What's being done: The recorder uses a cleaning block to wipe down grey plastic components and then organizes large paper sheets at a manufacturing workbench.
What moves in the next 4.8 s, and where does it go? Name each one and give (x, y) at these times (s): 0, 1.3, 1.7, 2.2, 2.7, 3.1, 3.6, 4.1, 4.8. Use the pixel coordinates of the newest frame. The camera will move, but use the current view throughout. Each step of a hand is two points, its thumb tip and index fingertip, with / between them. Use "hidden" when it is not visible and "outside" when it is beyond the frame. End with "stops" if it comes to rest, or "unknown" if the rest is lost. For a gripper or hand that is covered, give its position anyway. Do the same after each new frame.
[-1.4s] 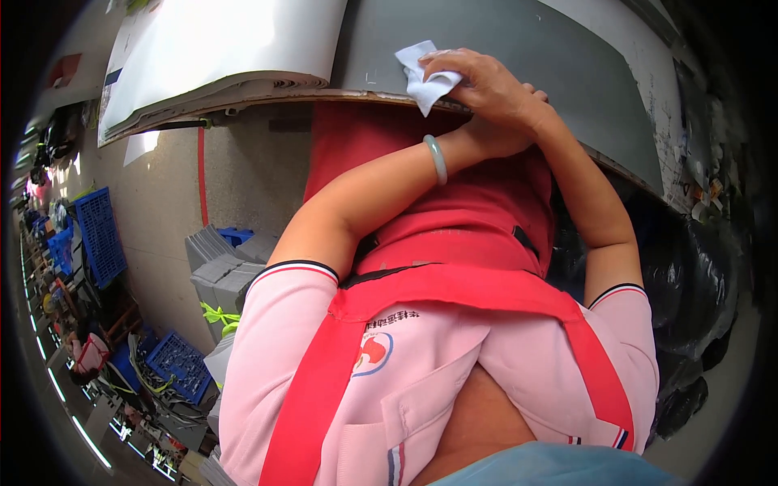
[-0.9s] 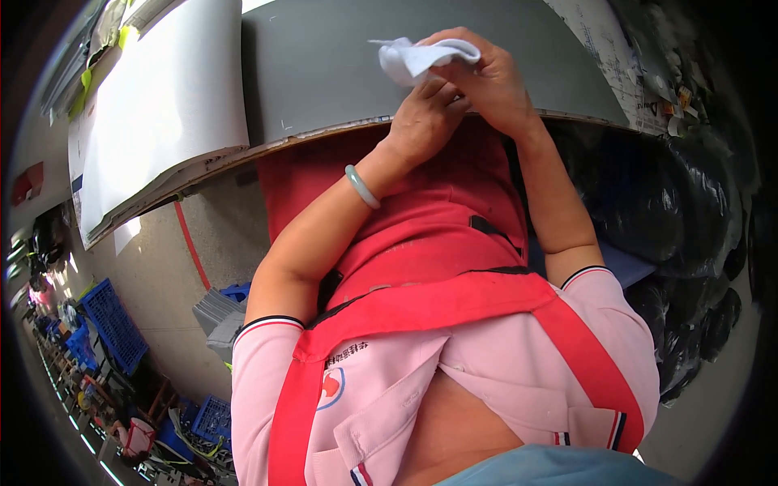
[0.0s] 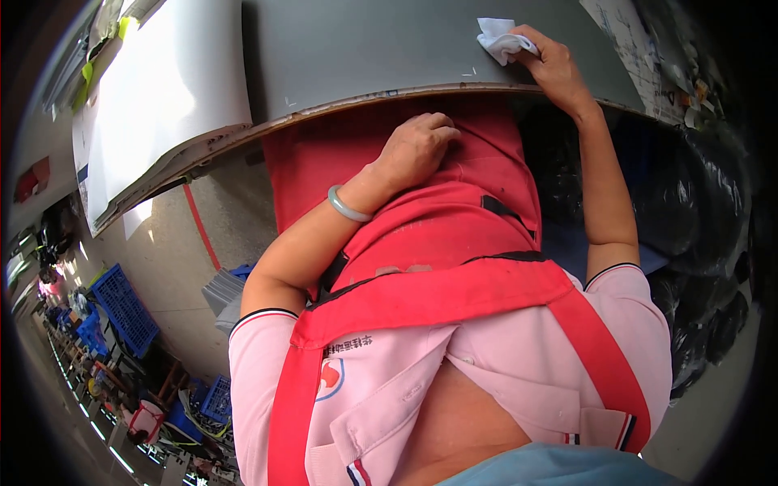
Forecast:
white cleaning cloth: (502, 41) (649, 81) (683, 105) (674, 111) (683, 115) (675, 104) (676, 107) (669, 98) (690, 114)
left hand: (445, 144)/(457, 139) (435, 143)/(446, 141) (436, 139)/(445, 136) (431, 136)/(439, 135) (433, 136)/(441, 134) (434, 133)/(442, 133) (431, 134)/(439, 134) stops
right hand: (514, 54)/(504, 37) (657, 86)/(662, 78) (688, 118)/(694, 106) (677, 121)/(692, 122) (668, 104)/(680, 103) (670, 104)/(685, 100) (698, 142)/(688, 120) (662, 102)/(668, 100) (694, 105)/(658, 58)

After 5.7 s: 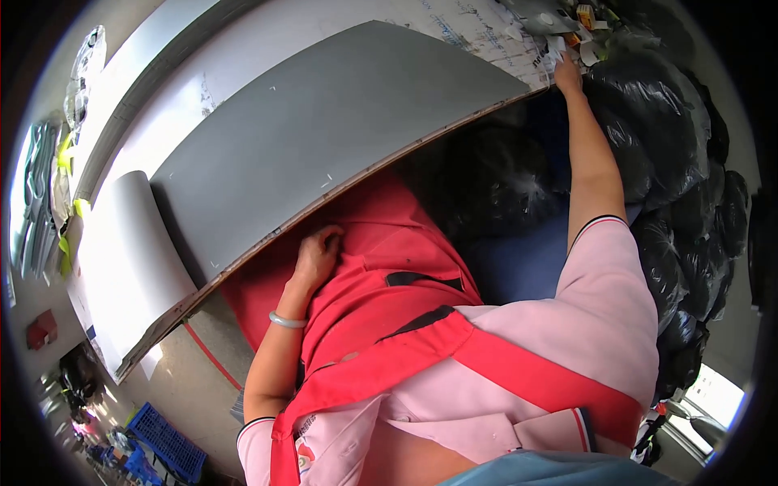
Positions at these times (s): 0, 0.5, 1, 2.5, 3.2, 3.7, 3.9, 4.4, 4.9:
white cleaning cloth: (556, 49) (550, 53) (539, 53) stops
stack of grey sheets with white backs: (131, 261) (131, 261) (131, 261) (131, 261) (131, 261) (131, 261) (144, 286) (143, 289) (112, 310)
left hand: (335, 241)/(339, 233) (334, 235)/(336, 230) (318, 258)/(321, 249) (228, 347)/(232, 339) (172, 342)/(180, 329) (154, 348)/(159, 341) (136, 356)/(145, 347) (128, 357)/(139, 344) (111, 355)/(115, 344)
right hand: (550, 59)/(554, 44) (553, 47)/(559, 33) (374, 80)/(344, 67) (232, 308)/(235, 308) (244, 316)/(244, 309) (252, 312)/(251, 304) (241, 311)/(240, 305) (263, 308)/(262, 303) (150, 356)/(134, 348)

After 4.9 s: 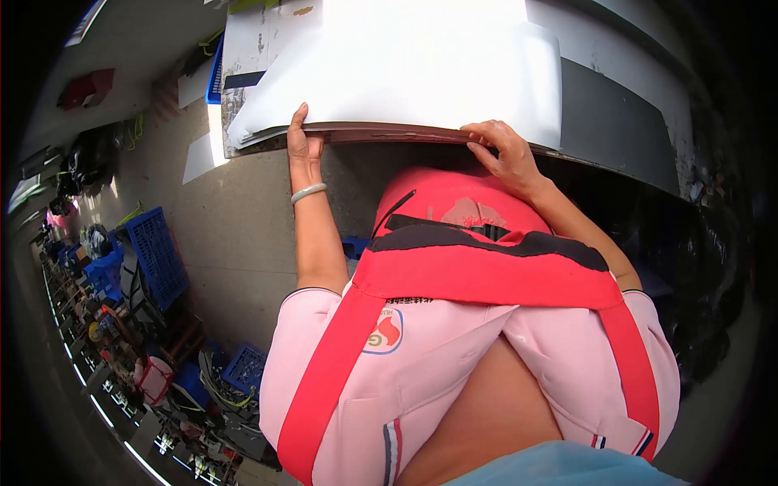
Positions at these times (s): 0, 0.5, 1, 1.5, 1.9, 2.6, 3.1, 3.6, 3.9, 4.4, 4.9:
stack of grey sheets with white backs: (413, 70) outside (660, 132) (591, 116) (601, 117) (644, 167) stops
large white paper sheet: hidden (410, 81) (410, 81) (417, 70) (398, 80) (643, 134) (552, 101) (543, 99) (516, 106) (504, 109) (555, 81)
left hand: (304, 104)/(306, 97) (572, 71)/(567, 37) (590, 104)/(596, 84) (409, 121)/(382, 99) (333, 118)/(328, 120) (597, 149)/(607, 142) (404, 110)/(393, 96) (414, 114)/(392, 112) (425, 121)/(409, 108) (442, 118)/(430, 105) (425, 118)/(421, 111)
right hand: (471, 148)/(464, 129) (511, 79)/(581, 45) (696, 157)/(722, 171) (648, 163)/(671, 162) (640, 132)/(660, 128) (643, 86)/(659, 73) (662, 147)/(675, 150) (441, 92)/(418, 60) (446, 99)/(413, 77) (445, 106)/(420, 81) (373, 94)/(383, 87)

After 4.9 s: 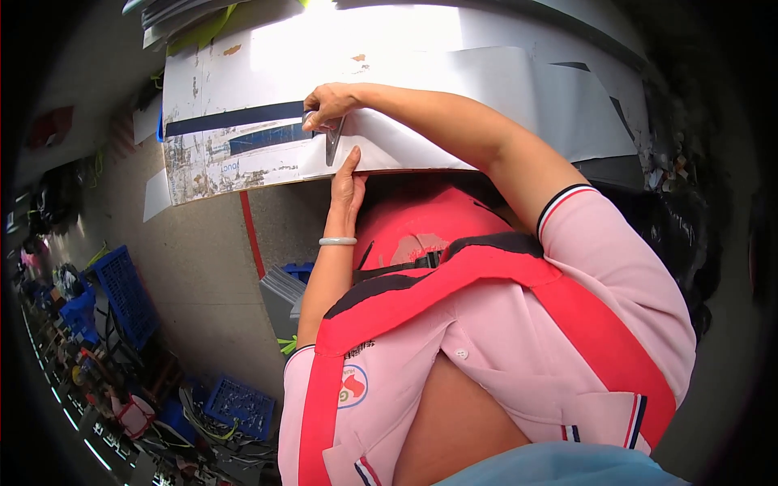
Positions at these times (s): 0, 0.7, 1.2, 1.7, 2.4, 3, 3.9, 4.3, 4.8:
large white paper sheet: (480, 97) (475, 112) (469, 108) (490, 120) (514, 119) (522, 121) (481, 123) stops
metal bulldog clip: (329, 131) (615, 134) (628, 130) hidden hidden hidden hidden hidden hidden
left hand: (355, 151)/(352, 143) (319, 152)/(322, 145) (312, 152)/(317, 148) (317, 152)/(320, 149) (323, 151)/(324, 148) (323, 155)/(323, 151) (341, 149)/(337, 143) (386, 151)/(369, 135) (374, 157)/(360, 143)
right hand: (300, 136)/(312, 125) (606, 131)/(602, 127) (611, 126)/(621, 117) (631, 147)/(636, 146) (576, 96)/(583, 92) (591, 104)/(590, 102) (445, 94)/(429, 51) (420, 76)/(391, 43) (445, 86)/(424, 58)

